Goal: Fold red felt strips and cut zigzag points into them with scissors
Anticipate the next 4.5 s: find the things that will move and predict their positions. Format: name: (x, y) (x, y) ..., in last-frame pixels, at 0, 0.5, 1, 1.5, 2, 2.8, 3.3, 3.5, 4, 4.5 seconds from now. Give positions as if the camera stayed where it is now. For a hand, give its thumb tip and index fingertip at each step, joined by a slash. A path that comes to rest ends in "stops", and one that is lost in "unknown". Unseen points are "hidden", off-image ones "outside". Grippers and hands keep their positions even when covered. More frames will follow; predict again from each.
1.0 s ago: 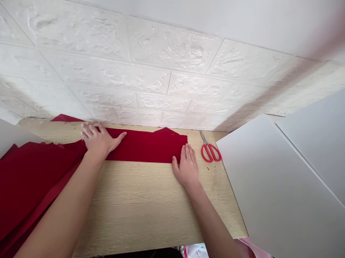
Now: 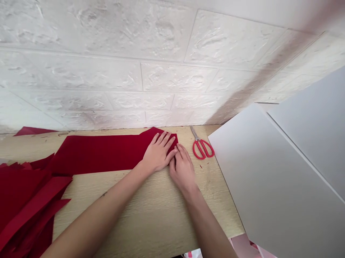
left hand: (175, 149)/(174, 137) (176, 153)/(173, 137) (176, 154)/(173, 137) (174, 154)/(173, 138) (172, 155)/(172, 137) (119, 151)/(112, 138) (95, 148)/(72, 144) (95, 149)/(69, 145) (96, 153)/(71, 145) (94, 152)/(69, 144)
right hand: (175, 157)/(172, 147) (188, 154)/(182, 152) (185, 157)/(181, 154) (180, 139)/(177, 128) (174, 132)/(173, 124) (162, 135)/(164, 129) stops

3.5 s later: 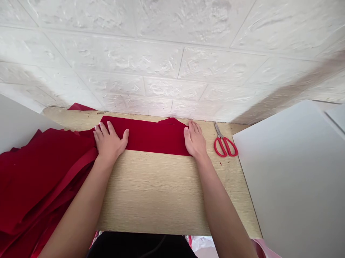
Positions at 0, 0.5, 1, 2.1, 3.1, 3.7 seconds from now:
left hand: (126, 129)/(106, 123) (126, 133)/(107, 123) (125, 132)/(106, 122) (127, 120)/(114, 117) (123, 122)/(107, 113) (167, 152)/(165, 152)
right hand: (185, 126)/(188, 121) (185, 126)/(187, 121) (187, 126)/(187, 121) (186, 127)/(187, 121) (231, 131)/(214, 127) (195, 144)/(191, 145)

